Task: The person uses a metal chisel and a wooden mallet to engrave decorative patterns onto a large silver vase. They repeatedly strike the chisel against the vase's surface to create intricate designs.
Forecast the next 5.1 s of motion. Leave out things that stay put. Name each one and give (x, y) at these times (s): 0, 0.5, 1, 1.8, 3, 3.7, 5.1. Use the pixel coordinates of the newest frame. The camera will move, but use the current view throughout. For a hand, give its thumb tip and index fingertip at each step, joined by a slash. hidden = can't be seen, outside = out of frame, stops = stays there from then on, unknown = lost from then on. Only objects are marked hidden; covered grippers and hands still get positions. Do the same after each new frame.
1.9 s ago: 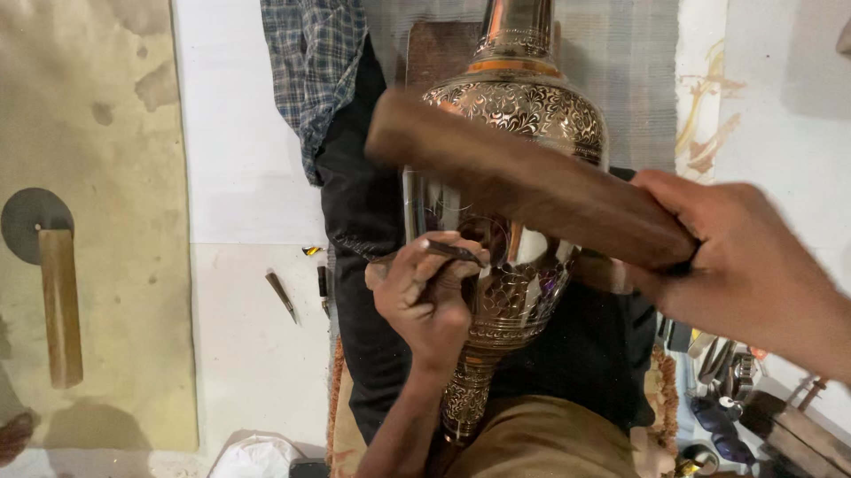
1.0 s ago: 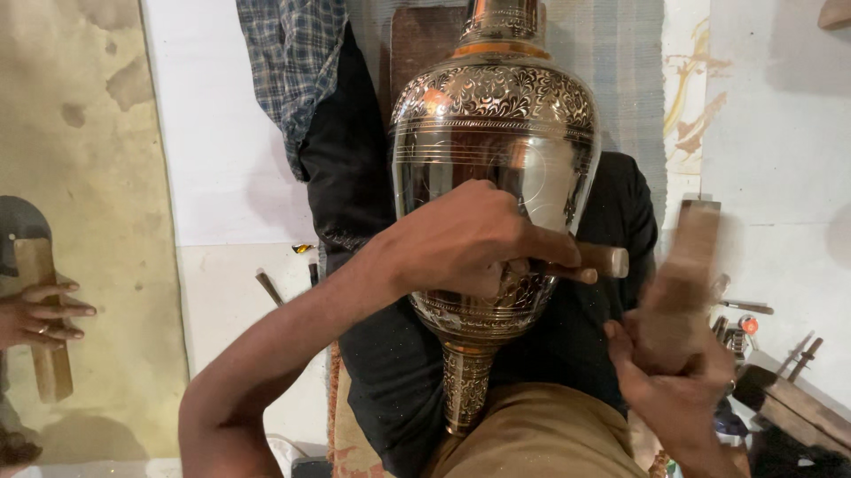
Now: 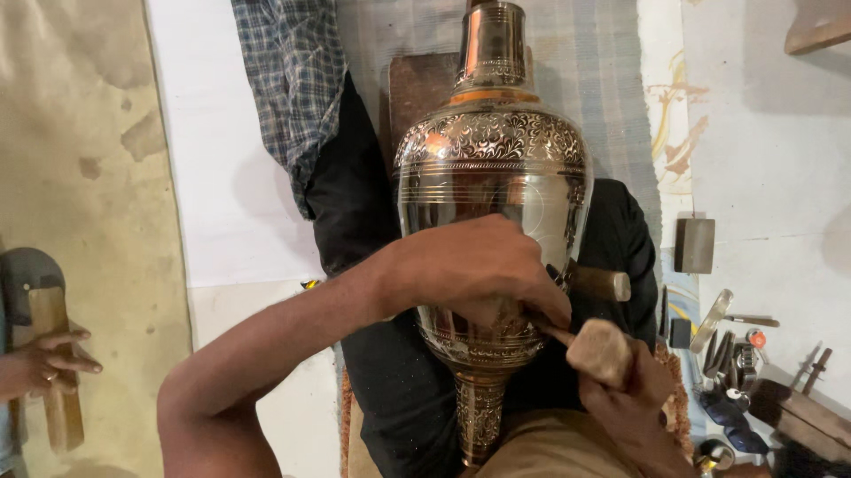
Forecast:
wooden mallet stick: (602, 356) (584, 305) (552, 205) (611, 196) (617, 319) (607, 260) (555, 257)
small metal chisel: (552, 331) (496, 290) (484, 278) (509, 269) (551, 314) (512, 288) (500, 296)
left hand: (504, 309)/(568, 319) (484, 294)/(527, 288) (453, 279)/(479, 257) (483, 269)/(511, 245) (508, 315)/(573, 310) (468, 295)/(507, 272) (478, 304)/(505, 273)
right hand: (588, 363)/(611, 349) (622, 359)/(633, 329) (615, 300)/(609, 270) (571, 306)/(584, 282) (599, 356)/(621, 341) (621, 328)/(622, 290) (607, 329)/(604, 290)

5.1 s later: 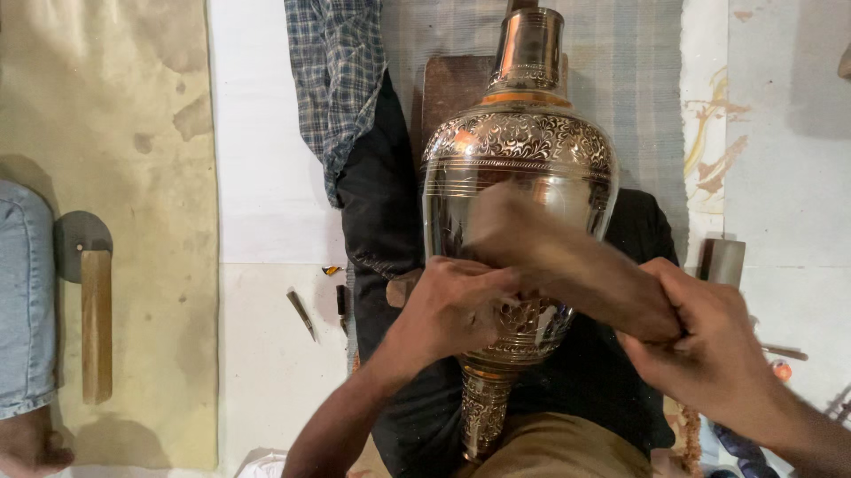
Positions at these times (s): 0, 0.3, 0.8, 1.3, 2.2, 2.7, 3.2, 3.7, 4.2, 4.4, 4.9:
wooden mallet stick: (574, 263) (589, 314) (637, 346) (612, 255) (531, 263) (715, 384) (751, 340) (535, 282) (464, 268) (455, 274) (454, 257)
small metal chisel: (516, 296) (530, 306) (558, 326) (528, 288) (543, 314) (552, 329) (547, 316) hidden hidden hidden hidden
left hand: (493, 302)/(522, 273) (495, 306)/(520, 303) (542, 324)/(580, 319) (482, 297)/(516, 274) (477, 300)/(502, 297) (508, 321)/(546, 314) (493, 311)/(546, 299) (473, 296)/(500, 290) (467, 309)/(477, 290) (466, 310)/(475, 293) (463, 320)/(480, 304)
right hand: (621, 340)/(621, 300) (642, 374)/(647, 335) (624, 384)/(647, 360) (642, 345)/(648, 304) (627, 338)/(619, 289) (627, 353)/(648, 347) (645, 364)/(663, 352) (656, 346)/(642, 296) (624, 317)/(610, 280) (608, 309)/(592, 265) (607, 319)/(600, 276)

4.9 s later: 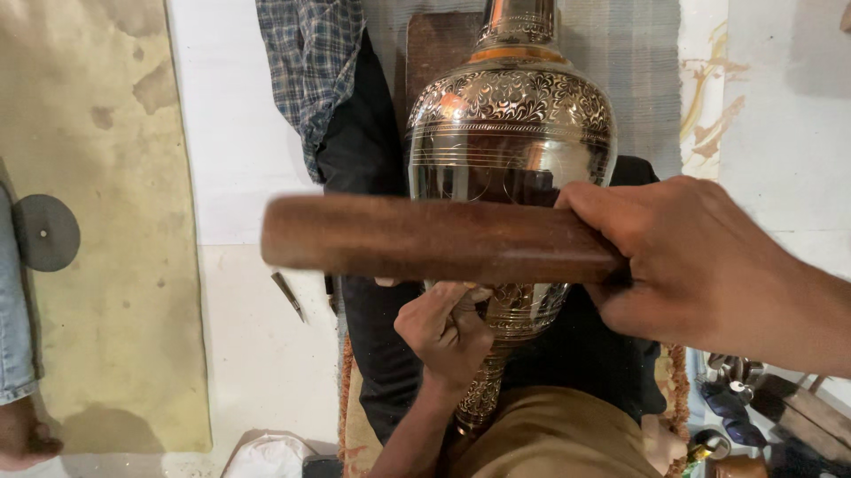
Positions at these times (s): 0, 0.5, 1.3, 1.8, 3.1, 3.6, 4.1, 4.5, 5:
wooden mallet stick: (445, 240) (502, 267) (633, 309) (490, 280) (525, 307) (587, 337) (517, 292) (428, 317) (568, 274)
small metal chisel: hidden hidden (538, 309) hidden hidden hidden hidden hidden (457, 280)
left hand: (456, 304)/(473, 287) (467, 298)/(492, 284) (478, 303)/(527, 291) (458, 304)/(474, 290) (477, 317)/(490, 290) (491, 316)/(522, 302) (461, 310)/(476, 300) (474, 315)/(482, 297) (462, 279)/(462, 275)
right hand: (607, 301)/(600, 256) (649, 316)/(640, 280) (633, 345)/(645, 312) (659, 310)/(642, 269) (664, 355)/(635, 284) (620, 373)/(628, 334) (674, 341)/(650, 294) (583, 338)/(557, 272) (610, 339)/(616, 307)

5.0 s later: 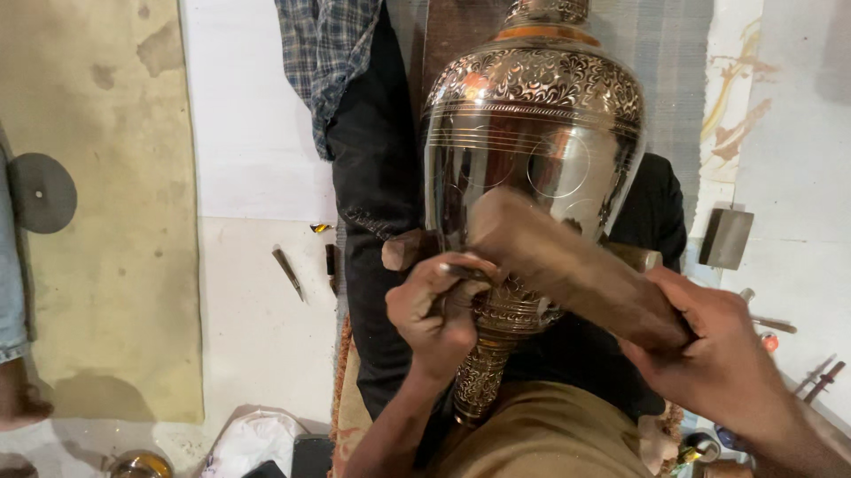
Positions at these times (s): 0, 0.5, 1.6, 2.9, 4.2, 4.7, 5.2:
wooden mallet stick: (580, 272) (553, 219) (710, 307) (653, 312) (570, 212) (517, 214) (549, 230)
small metal chisel: (468, 274) (488, 275) (567, 286) (320, 241) hidden hidden hidden
left hand: (472, 273)/(474, 268) (474, 272)/(487, 254) (513, 279)/(574, 273) (334, 247)/(320, 236) (504, 261)/(521, 231) (488, 264)/(508, 230) (516, 258)/(544, 241)
right hand: (620, 342)/(628, 309) (584, 306)/(601, 273) (630, 365)/(650, 348) (560, 366)/(578, 340) (643, 295)/(655, 237) (683, 301)/(667, 234) (656, 296)/(652, 255)

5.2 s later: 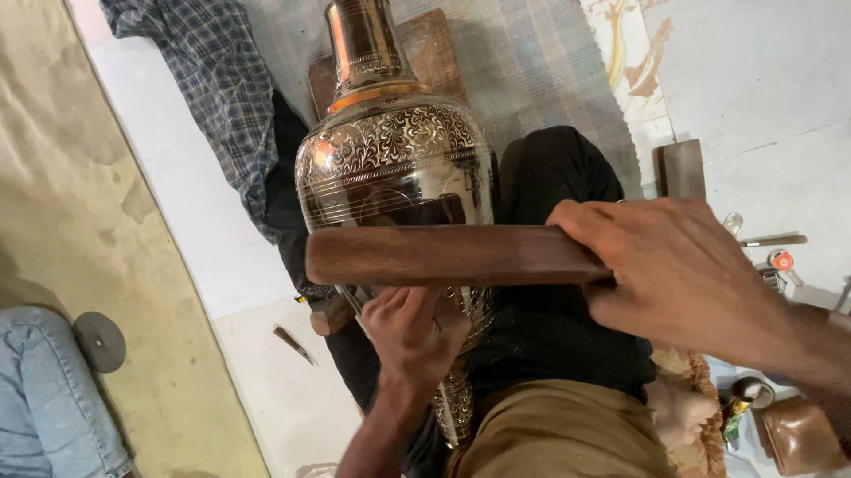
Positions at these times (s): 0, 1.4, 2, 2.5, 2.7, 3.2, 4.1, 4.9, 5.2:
wooden mallet stick: (459, 255) (582, 263) (585, 326) (540, 341) (548, 328) (549, 331) (608, 278) (507, 264) (447, 258)
small metal chisel: hidden (305, 202) hidden hidden hidden hidden (307, 355) (406, 302) (413, 299)
large engraved silver vase: (399, 212) (399, 212) (420, 229) (414, 221) (426, 215) (418, 221) (406, 217) stops
left hand: (438, 289)/(453, 268) (289, 195)/(295, 186) (353, 120)/(388, 105) (373, 110)/(391, 92) (371, 109)/(392, 94) (338, 116)/(369, 107) (319, 342)/(317, 344) (405, 303)/(385, 276) (403, 308)/(393, 287)
right hand: (583, 285)/(565, 246) (563, 299)/(560, 288) (567, 315)/(543, 313) (529, 336)/(493, 319) (543, 324)/(510, 316) (543, 324)/(516, 324) (533, 350)/(545, 333) (516, 342)/(523, 315) (504, 324)/(506, 275)

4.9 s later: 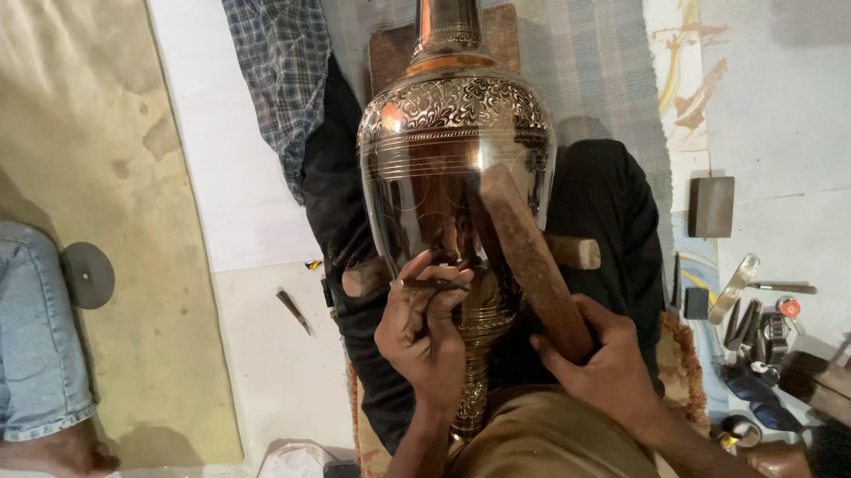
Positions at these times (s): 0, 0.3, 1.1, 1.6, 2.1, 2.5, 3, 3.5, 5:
wooden mallet stick: (537, 266) (489, 245) (431, 294) (485, 243) (619, 286) (698, 330) (551, 244) (439, 290) (592, 288)
small metal chisel: (441, 283) (448, 282) hidden hidden (529, 288) (529, 300) (478, 284) hidden (536, 277)
left hand: (440, 285)/(426, 253) (434, 291)/(431, 265) (445, 295)/(451, 285) (455, 291)/(470, 278) (473, 284)/(544, 278) (488, 291)/(547, 298) (456, 292)/(471, 280) (438, 297)/(440, 284) (478, 278)/(536, 264)
right hand: (537, 344)/(546, 319) (539, 320)/(547, 271) (569, 301)/(547, 248) (605, 296)/(600, 252) (587, 324)/(606, 312) (590, 348)/(613, 342) (620, 311)/(620, 260) (620, 307)/(610, 249) (576, 328)/(590, 314)

